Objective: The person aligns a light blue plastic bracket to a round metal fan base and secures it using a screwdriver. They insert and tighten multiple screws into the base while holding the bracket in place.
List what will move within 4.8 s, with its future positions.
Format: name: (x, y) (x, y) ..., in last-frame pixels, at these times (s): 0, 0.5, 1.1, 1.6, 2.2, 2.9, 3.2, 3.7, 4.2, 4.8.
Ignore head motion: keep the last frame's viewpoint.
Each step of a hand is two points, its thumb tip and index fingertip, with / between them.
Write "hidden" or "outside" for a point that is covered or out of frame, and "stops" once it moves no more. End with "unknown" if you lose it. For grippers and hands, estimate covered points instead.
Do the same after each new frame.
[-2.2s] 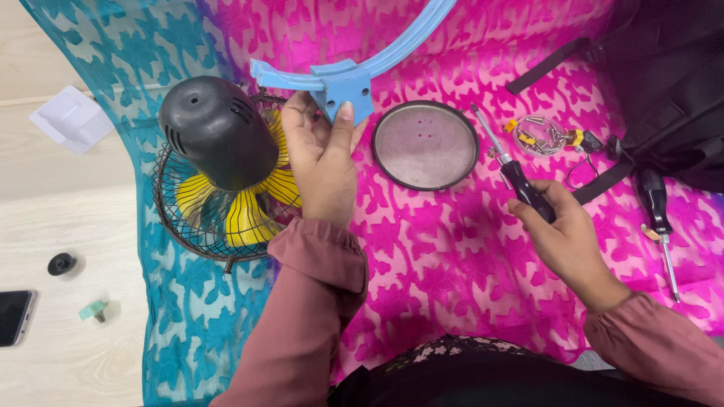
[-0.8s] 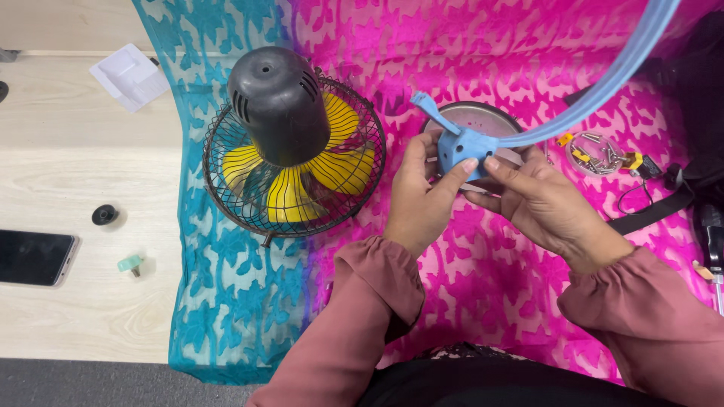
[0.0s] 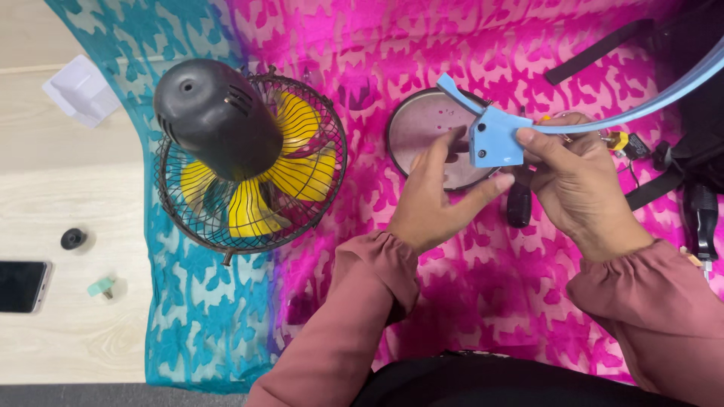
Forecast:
light blue curved plastic bracket: (571, 128) (581, 154) (524, 150) (604, 32) (550, 139) (524, 176) (505, 144) (539, 133) (505, 98) (497, 133)
round metal fan base: (439, 138) (439, 138) (421, 148) (435, 142) (436, 128) (394, 116) (363, 100) (359, 114) (411, 132) (398, 140)
left hand: (501, 187)/(459, 132) (459, 179)/(440, 187) (394, 171)/(374, 154) (382, 160)/(366, 125) (448, 169)/(456, 170) (416, 174)/(355, 132) (382, 158)/(313, 115) (333, 145)/(313, 141) (358, 118)/(366, 143) (355, 126)/(353, 142)
right hand: (531, 134)/(546, 127) (538, 135)/(571, 129) (452, 127)/(464, 112) (605, 28)/(624, 6) (502, 98)/(517, 71) (444, 125)/(449, 81) (440, 104)/(430, 64) (413, 134)/(397, 121) (465, 136)/(435, 122) (518, 118)/(439, 148)

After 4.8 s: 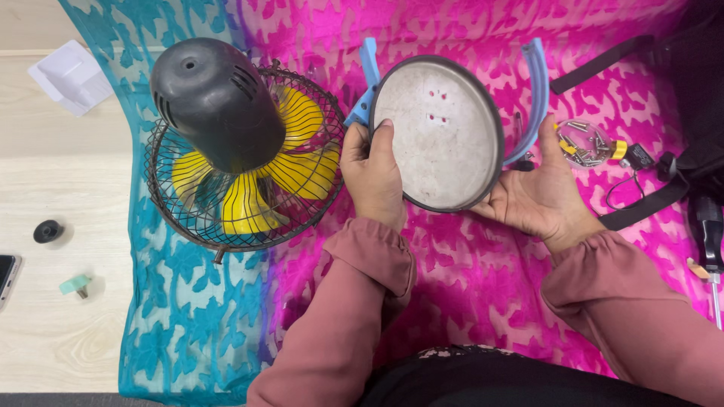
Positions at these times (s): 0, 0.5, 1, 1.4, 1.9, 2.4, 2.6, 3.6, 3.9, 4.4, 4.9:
light blue curved plastic bracket: (529, 136) (429, 62) (386, 28) outside (364, 134) outside outside (439, 213) (433, 211) (476, 89) (511, 91)
round metal fan base: (437, 133) (493, 110) (494, 113) (591, 87) (574, 88) (579, 83) (549, 85) (547, 67) (546, 72) (555, 98) (499, 155)
left hand: (386, 124)/(383, 141) (424, 115)/(380, 63) (427, 55)/(403, 38) (492, 27)/outside (506, 72)/(523, 58) (467, 47)/(506, 42) (463, 26)/(502, 19) outside (421, 25)/(465, 17) outside outside
right hand: (551, 122)/(467, 151) (511, 123)/(490, 130) (517, 118)/(494, 129) (625, 88)/(609, 80) (626, 96)/(636, 58) (622, 91)/(623, 56) (600, 89)/(601, 54) (618, 54)/(621, 17) (616, 58)/(618, 12) (583, 110)/(568, 106) (524, 146)/(561, 122)

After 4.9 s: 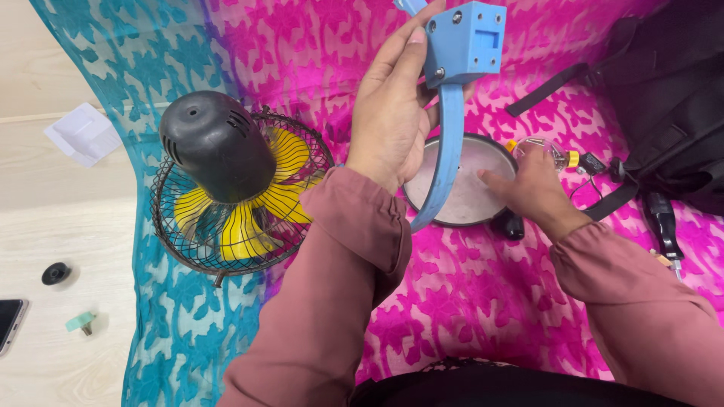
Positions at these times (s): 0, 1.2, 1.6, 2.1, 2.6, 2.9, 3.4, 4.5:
light blue curved plastic bracket: (451, 127) (480, 163) (458, 162) (477, 176) (500, 189) (487, 195) (450, 195) (412, 200)
round metal fan base: (464, 181) (448, 182) stops
left hand: (414, 35)/(437, 9) (436, 50)/(446, 23) (423, 40)/(421, 22) (433, 38)/(432, 23) (433, 59)/(440, 20) (435, 96)/(444, 90) (426, 110)/(432, 97) (411, 118)/(388, 106)
right hand: (485, 171)/(515, 148) (445, 90)/(502, 20) (435, 130)/(488, 40) (459, 139)/(523, 20) (466, 109)/(513, 17) (447, 110)/(464, 66) (441, 138)/(441, 73) (415, 160)/(405, 108)

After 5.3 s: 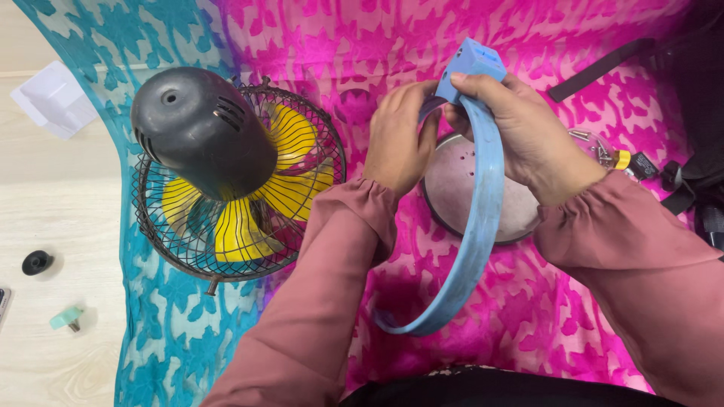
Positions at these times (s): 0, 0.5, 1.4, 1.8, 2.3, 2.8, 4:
light blue curved plastic bracket: (489, 187) (520, 215) (481, 220) (479, 222) (458, 210) (450, 219) (468, 115)
left hand: (433, 119)/(431, 83) (426, 120)/(432, 112) (425, 126)/(430, 122) (423, 126)/(426, 122) (440, 98)/(458, 104) (454, 98)/(476, 115) (489, 134)/(446, 89)
right hand: (463, 77)/(457, 79) (457, 111)/(453, 98) (470, 142)/(476, 103) (501, 129)/(475, 112) (482, 131)/(471, 86) (484, 147)/(471, 99) (519, 110)/(487, 69)

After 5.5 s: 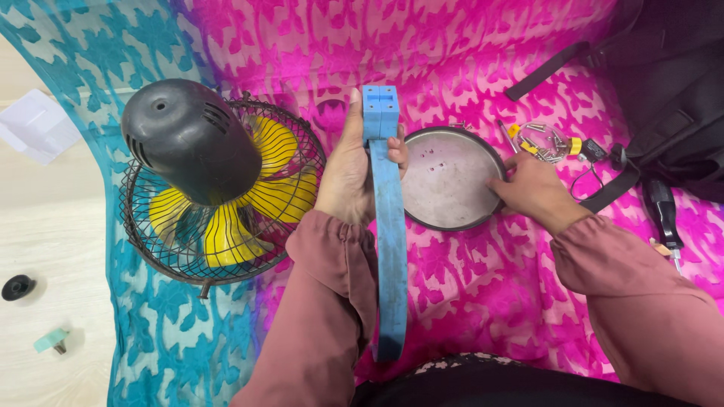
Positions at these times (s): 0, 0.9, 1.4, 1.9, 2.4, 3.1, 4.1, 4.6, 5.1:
light blue curved plastic bracket: (389, 215) (417, 258) (406, 276) (416, 286) (442, 292) (451, 294) (379, 267) (377, 274) (412, 293)
round metal fan base: (449, 179) (439, 132) (444, 139) (444, 146) (441, 144) (445, 146) (429, 153) (443, 155) (441, 167)
left hand: (348, 92)/(391, 114) (386, 115)/(410, 99) (383, 224)/(388, 213) (391, 216)/(391, 204) (369, 219)/(378, 204) (377, 215)/(383, 200) (370, 122)/(396, 119) (336, 76)/(433, 95) (365, 82)/(405, 97)
right hand: (492, 183)/(507, 170) (506, 147)/(518, 104) (515, 161)/(533, 93) (515, 169)/(531, 98) (516, 168)/(527, 95) (524, 173)/(536, 104) (487, 178)/(501, 122) (506, 181)/(525, 125) (503, 188)/(519, 127)

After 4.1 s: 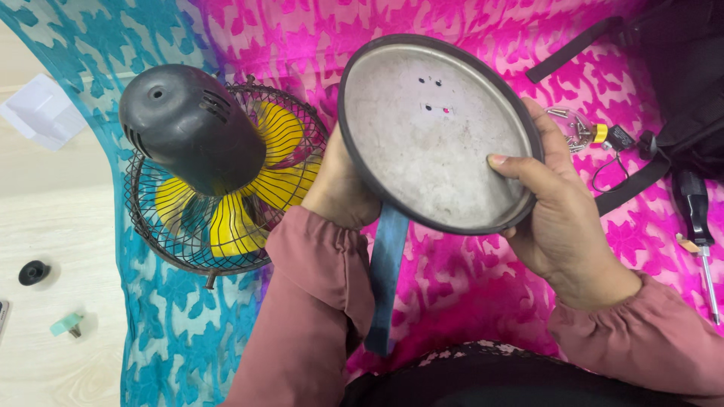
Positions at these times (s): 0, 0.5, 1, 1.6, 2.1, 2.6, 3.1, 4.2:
light blue curved plastic bracket: (387, 254) (385, 263) (421, 283) (437, 285) (437, 291) (438, 293) stops
round metal fan base: (441, 135) (455, 137) (453, 150) (454, 149) (456, 154) (458, 155) (449, 152) (444, 155)
left hand: (379, 102)/(406, 98) (341, 51)/(446, 72) (373, 57)/(417, 74) (367, 45)/(420, 78) (381, 70)/(423, 77) (377, 88)/(415, 90) (400, 77)/(418, 88) (395, 76)/(406, 88)
right hand: (503, 162)/(519, 101) (524, 165)/(546, 103) (521, 172)/(540, 106) (523, 172)/(537, 111) (523, 176)/(538, 109) (532, 178)/(550, 117) (516, 180)/(531, 117) (513, 184)/(530, 121)

